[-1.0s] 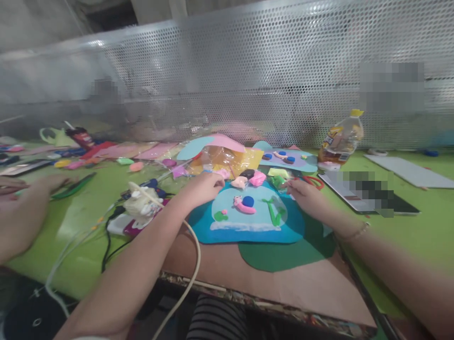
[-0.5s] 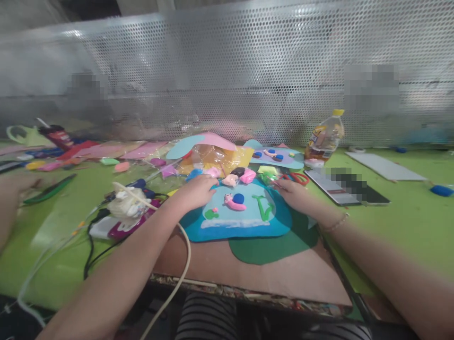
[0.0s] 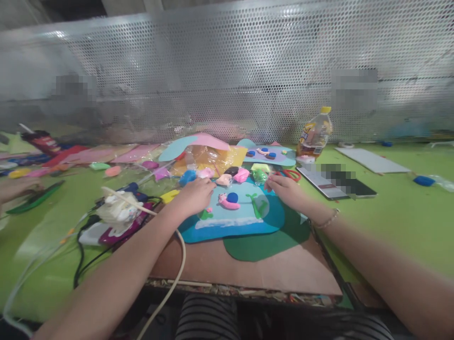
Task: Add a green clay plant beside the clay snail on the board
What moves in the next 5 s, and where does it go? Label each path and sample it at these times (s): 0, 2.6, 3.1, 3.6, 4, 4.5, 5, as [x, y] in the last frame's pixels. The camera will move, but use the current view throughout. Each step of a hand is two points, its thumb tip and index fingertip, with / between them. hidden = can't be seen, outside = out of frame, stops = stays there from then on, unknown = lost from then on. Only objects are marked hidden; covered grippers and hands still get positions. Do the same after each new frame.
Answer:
thin clay sculpting tool: [267, 183] [265, 203] [265, 202] [267, 201] [266, 201] [265, 201] hidden
left hand: [210, 191]/[214, 192] [241, 237]/[247, 205] stops
right hand: [268, 182]/[266, 192] [273, 203]/[270, 210] stops

